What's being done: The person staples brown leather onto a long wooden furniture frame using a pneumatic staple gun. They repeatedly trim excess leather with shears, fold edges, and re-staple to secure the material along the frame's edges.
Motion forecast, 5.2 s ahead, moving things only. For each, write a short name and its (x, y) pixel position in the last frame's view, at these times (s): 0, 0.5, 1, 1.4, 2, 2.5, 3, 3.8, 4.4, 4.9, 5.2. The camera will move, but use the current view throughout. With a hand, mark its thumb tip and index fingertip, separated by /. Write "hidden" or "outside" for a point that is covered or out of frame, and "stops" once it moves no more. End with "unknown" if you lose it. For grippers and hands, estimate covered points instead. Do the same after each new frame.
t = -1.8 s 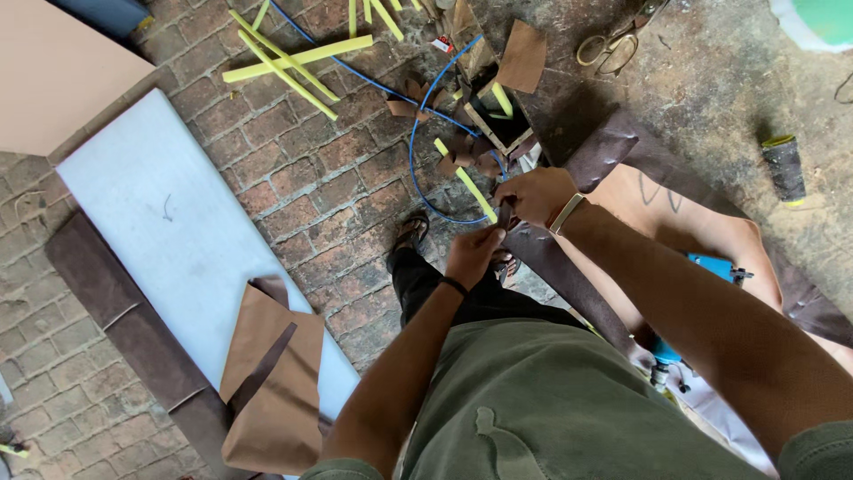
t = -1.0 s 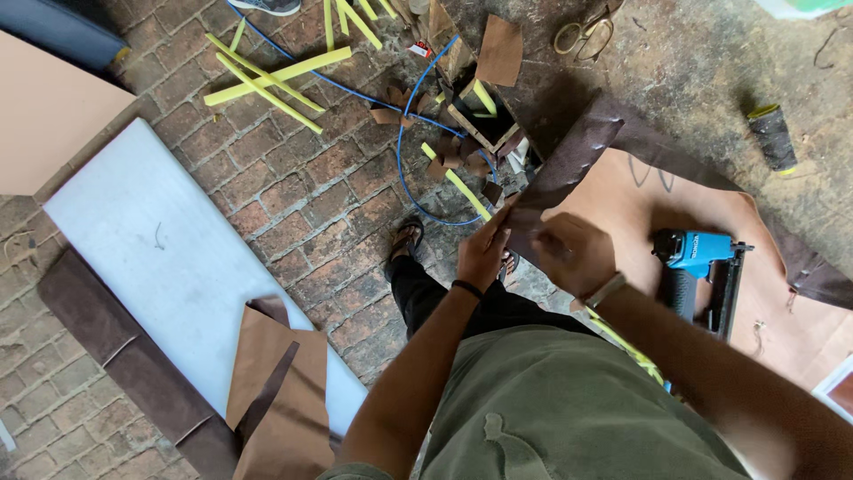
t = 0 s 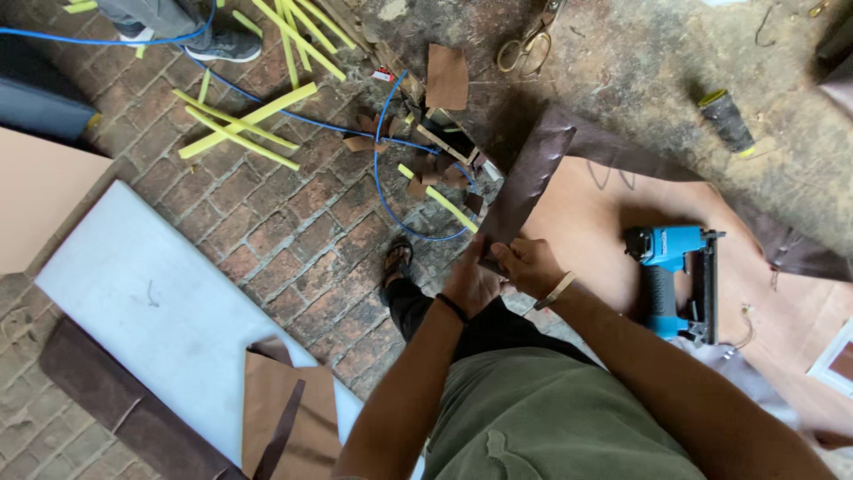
long wooden panel with brown leather cover: (766, 293) (777, 324) (803, 333) (805, 331) (803, 345) (802, 354) (794, 361) (850, 391) (793, 371) stops
blue pneumatic staple gun: (673, 273) (677, 277) (587, 282) (516, 244) (506, 287) (510, 306) (560, 400) outside outside outside outside
left hand: (477, 235)/(500, 233) (506, 268)/(497, 214) (512, 280)/(515, 216) (517, 281)/(523, 227) (513, 288)/(526, 223) (511, 288)/(527, 223) (498, 293)/(516, 228) (557, 316)/(574, 306) (677, 331)/(684, 331) (800, 414)/(806, 417) (848, 409)/outside
right hand: (495, 248)/(505, 269) (631, 284)/(672, 263) (586, 288)/(606, 281) (551, 267)/(569, 270) (544, 309)/(554, 311) (539, 314)/(547, 318) (539, 367)/(565, 380) outside outside outside outside

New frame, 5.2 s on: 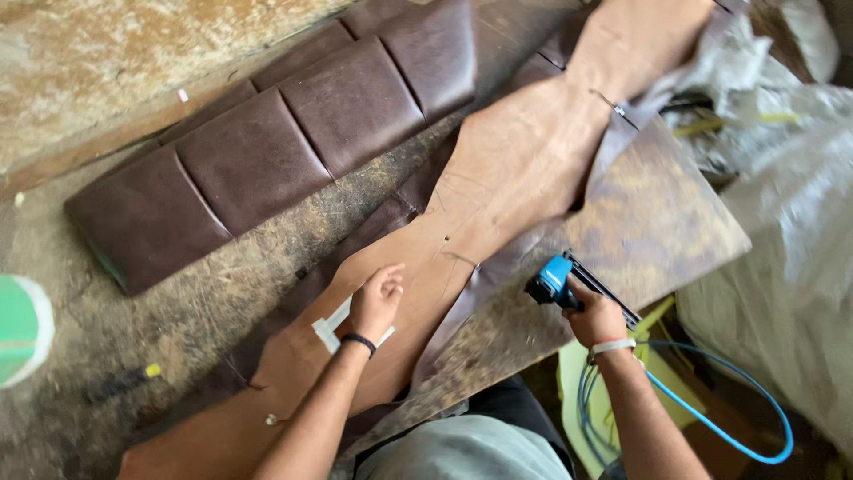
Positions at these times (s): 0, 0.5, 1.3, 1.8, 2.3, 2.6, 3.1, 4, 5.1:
long wooden panel with brown leather cover: (407, 273) (435, 261) (533, 229) (549, 220) (570, 215) (566, 212) (516, 227) (510, 209) (495, 228)
blue pneumatic staple gun: (566, 287) (596, 276) (596, 276) (596, 276) (596, 276) (596, 276) (596, 276) (635, 204) (618, 169)
left hand: (399, 288)/(399, 268) (404, 235)/(379, 217) (530, 265)/(529, 201) (547, 250)/(532, 195) (694, 128)/(697, 83) (609, 142)/(606, 118) (592, 153)/(583, 96) (551, 130)/(577, 73) (555, 179)/(571, 84)
right hand: (565, 314)/(568, 278) (483, 294)/(506, 251) (514, 278)/(504, 276) (651, 119)/(616, 131) (635, 140)/(614, 147) (637, 139)/(614, 146) (619, 120)/(596, 129) (604, 226)/(605, 213) (585, 194)/(596, 196)

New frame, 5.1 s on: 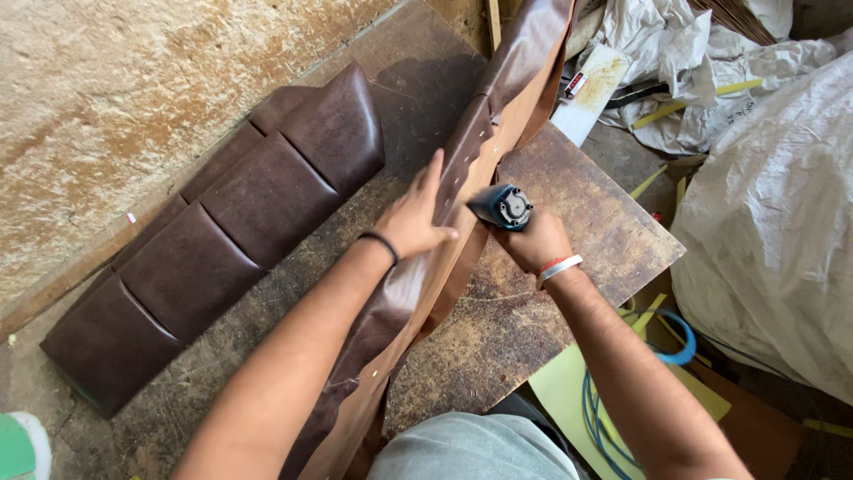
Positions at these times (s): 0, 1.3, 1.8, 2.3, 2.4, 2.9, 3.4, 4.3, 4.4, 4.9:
long wooden panel with brown leather cover: (416, 287) (422, 337) (397, 346) (387, 340) (381, 342) (377, 356) (359, 379) (351, 388) (362, 368) (344, 354)
blue pneumatic staple gun: (504, 213) (514, 296) (514, 296) (519, 265) (507, 258) (462, 264) (429, 339) (444, 342) (463, 320) (488, 316)
left hand: (449, 234)/(436, 145) (474, 249)/(471, 201) (427, 273)/(433, 219) (405, 274)/(416, 219) (402, 274)/(413, 215) (387, 267)/(414, 214) (383, 306)/(371, 253) (380, 317)/(369, 259) (379, 316)/(368, 263) (290, 441)/(289, 368)
right hand: (496, 235)/(513, 232) (492, 250)/(475, 250) (456, 231)/(446, 242) (516, 280)/(527, 248) (507, 276)/(516, 254) (461, 269)/(470, 253) (431, 329)/(440, 307) (451, 348)/(468, 331) (473, 327)/(484, 305) (476, 256)/(481, 239)

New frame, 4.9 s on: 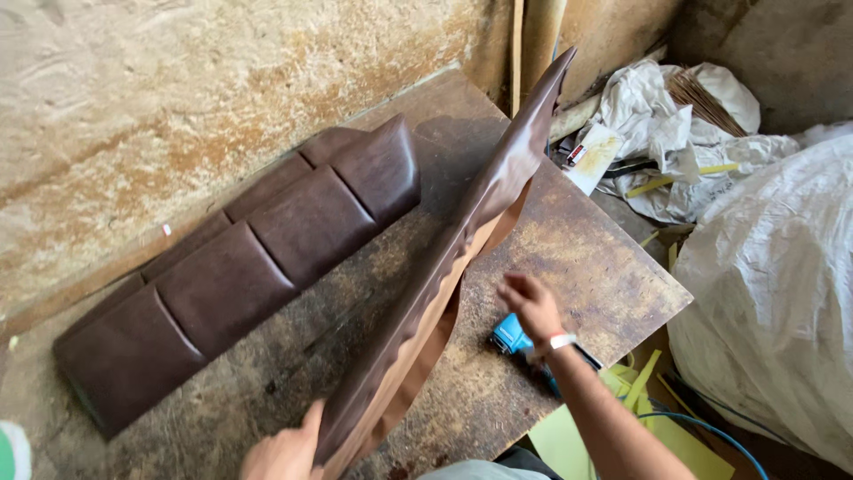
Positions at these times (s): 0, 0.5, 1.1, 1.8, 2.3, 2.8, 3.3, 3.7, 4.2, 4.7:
long wooden panel with brown leather cover: (380, 373) (423, 339) (434, 318) (436, 317) (403, 351) (410, 357) (415, 330) (410, 343) (399, 357) (399, 377)
blue pneumatic staple gun: (522, 341) (522, 341) (522, 341) (522, 341) (522, 341) (542, 289) (552, 164) (526, 205) (533, 272) (539, 295)
left hand: (323, 457)/(325, 384) (497, 243)/(477, 195) (457, 258)/(457, 231) (504, 187)/(495, 163) (478, 186)/(495, 154) (469, 188)/(496, 153) (465, 188)/(494, 152) (462, 198)/(493, 153) (447, 279)/(434, 223) (464, 258)/(458, 230)
right hand: (505, 289)/(508, 276) (490, 246)/(487, 248) (535, 168)/(520, 178) (529, 173)/(513, 184) (486, 261)/(488, 266) (533, 317)/(544, 301) (533, 191)/(537, 195) (510, 230)/(516, 230) (502, 285)/(512, 266) (496, 238)/(480, 243)

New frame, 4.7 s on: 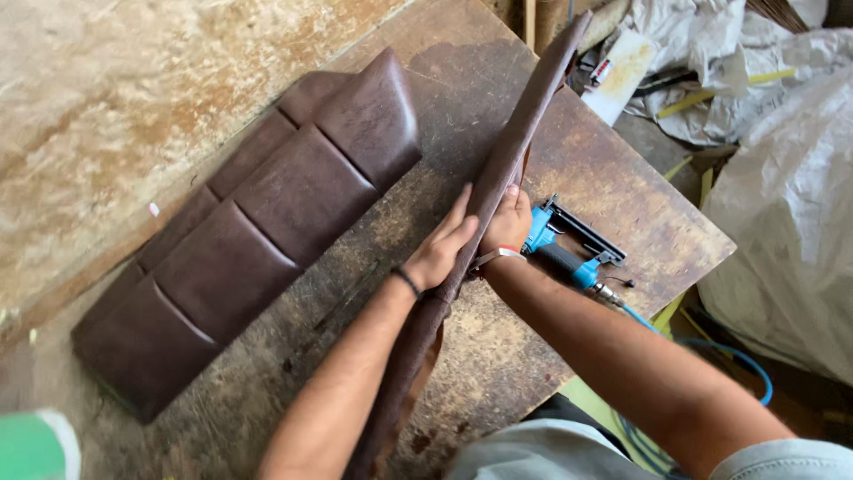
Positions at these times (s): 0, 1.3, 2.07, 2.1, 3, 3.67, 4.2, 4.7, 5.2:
long wooden panel with brown leather cover: (413, 347) (405, 358) (383, 379) (382, 381) (383, 364) (338, 394) (389, 280) (354, 317) (394, 346)
blue pneumatic staple gun: (562, 247) (525, 177) (477, 265) (476, 264) (502, 253) (502, 272) (503, 273) (473, 297) (488, 338)
left hand: (476, 216)/(467, 181) (437, 203)/(467, 154) (423, 234)/(424, 186) (422, 234)/(423, 187) (402, 294)/(385, 241) (313, 439)/(272, 431) (406, 201)/(386, 166) (322, 395)/(300, 357) (334, 408)/(370, 337)
right hand: (512, 185)/(494, 191) (514, 192)/(519, 173) (469, 275)/(473, 261) (469, 276)/(472, 263) (494, 271)/(508, 252) (501, 292)/(505, 254) (509, 304)/(502, 256) (446, 303)/(447, 278) (457, 262)/(435, 263)

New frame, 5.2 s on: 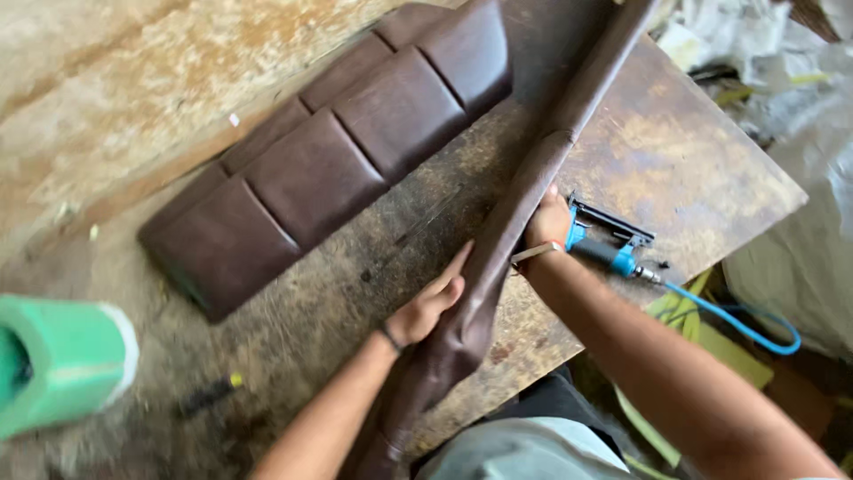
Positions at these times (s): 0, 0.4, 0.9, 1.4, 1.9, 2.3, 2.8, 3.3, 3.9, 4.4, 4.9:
long wooden panel with brown leather cover: (493, 253) (507, 264) (513, 245) (491, 231) (480, 219) (479, 217) (476, 239) (449, 268) (482, 313) (469, 283) (464, 252)
blue pneumatic staple gun: (597, 240) (597, 240) (597, 240) (597, 240) (570, 211) (558, 177) (514, 228) (571, 269) stops
left hand: (459, 284)/(471, 242) (600, 190)/(599, 140) (508, 253)/(503, 209) (489, 209)/(492, 144) (466, 204)/(488, 140) (457, 196)/(490, 140) (455, 226)/(486, 143) (414, 346)/(392, 286) (453, 342)/(455, 296) (463, 302)/(458, 249) (431, 282)/(448, 244)
right hand: (555, 182)/(529, 185) (544, 211)/(539, 215) (555, 204)/(533, 210) (513, 215)/(517, 209) (549, 227)/(556, 214) (538, 197)/(540, 184) (509, 247)/(519, 246) (496, 263)/(491, 259) (527, 278)/(507, 276) (499, 267)/(483, 269) (495, 266)/(501, 257)

